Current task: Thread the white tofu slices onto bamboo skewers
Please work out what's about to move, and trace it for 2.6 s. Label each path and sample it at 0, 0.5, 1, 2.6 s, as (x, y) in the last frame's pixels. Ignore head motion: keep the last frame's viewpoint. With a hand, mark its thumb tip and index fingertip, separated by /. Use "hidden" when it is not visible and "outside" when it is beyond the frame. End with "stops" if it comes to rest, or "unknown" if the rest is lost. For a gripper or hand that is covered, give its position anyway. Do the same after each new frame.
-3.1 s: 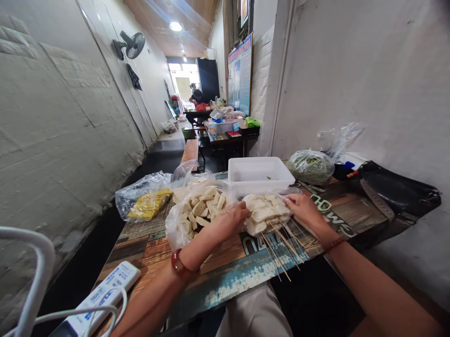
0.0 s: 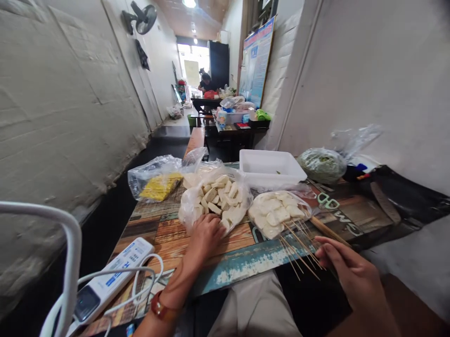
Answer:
white tofu slice: (225, 225) (219, 224) (218, 227) (215, 227)
left hand: (223, 228)/(222, 227) (221, 220)/(219, 216) stops
right hand: (325, 246)/(318, 240) (346, 226)/(343, 224) (340, 231)/(338, 221) unknown

